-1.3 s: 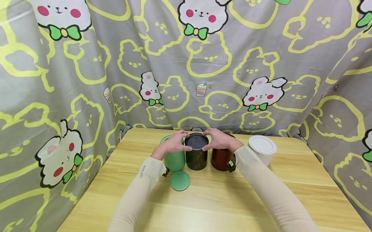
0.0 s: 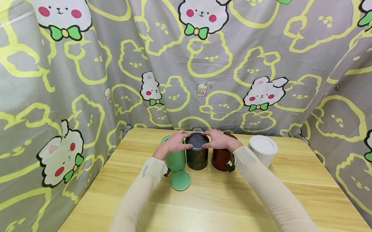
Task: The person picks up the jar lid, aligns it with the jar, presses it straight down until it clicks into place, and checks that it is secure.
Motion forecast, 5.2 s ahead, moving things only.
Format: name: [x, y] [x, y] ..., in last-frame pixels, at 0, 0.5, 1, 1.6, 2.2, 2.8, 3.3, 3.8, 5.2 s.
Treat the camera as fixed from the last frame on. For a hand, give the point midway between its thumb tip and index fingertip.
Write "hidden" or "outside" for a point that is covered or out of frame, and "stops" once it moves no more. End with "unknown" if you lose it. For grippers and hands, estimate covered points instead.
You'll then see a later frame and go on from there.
left hand: [192, 141] [192, 141] [193, 141] [193, 142] [193, 142] [194, 140] [196, 139] [195, 137] [174, 182]
right hand: [203, 141] [202, 140] [202, 141] [201, 141] [201, 141] [201, 140] [204, 138] [204, 137] [195, 176]

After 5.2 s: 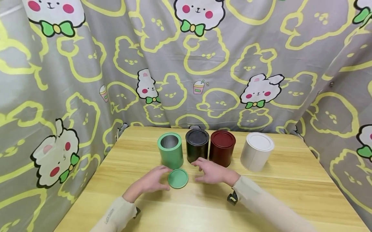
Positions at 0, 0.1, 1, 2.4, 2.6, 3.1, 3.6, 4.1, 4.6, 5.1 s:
green jar lid: [178, 179] [178, 179] [178, 179] [178, 179] [178, 179] [178, 179] [180, 179] [184, 176] [189, 170] [189, 164]
left hand: [171, 181] [170, 182] [167, 180] [171, 184] [171, 184] [171, 184] [173, 184] [178, 179] [181, 174] [182, 167]
right hand: [193, 174] [192, 175] [187, 178] [186, 180] [186, 180] [186, 180] [187, 179] [192, 176] [196, 172] [198, 165]

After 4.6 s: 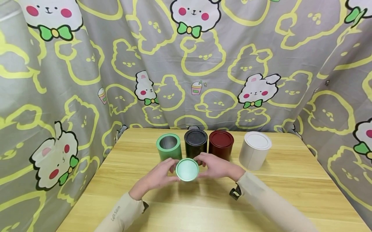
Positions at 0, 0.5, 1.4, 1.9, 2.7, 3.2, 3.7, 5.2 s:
green jar lid: [187, 169] [188, 163] [181, 151] [176, 148] [172, 146] [170, 146] [169, 144] [168, 142]
left hand: [180, 174] [181, 167] [174, 154] [169, 151] [165, 148] [164, 148] [162, 145] [161, 143]
right hand: [194, 171] [196, 164] [188, 152] [183, 149] [180, 146] [179, 146] [176, 144] [175, 142]

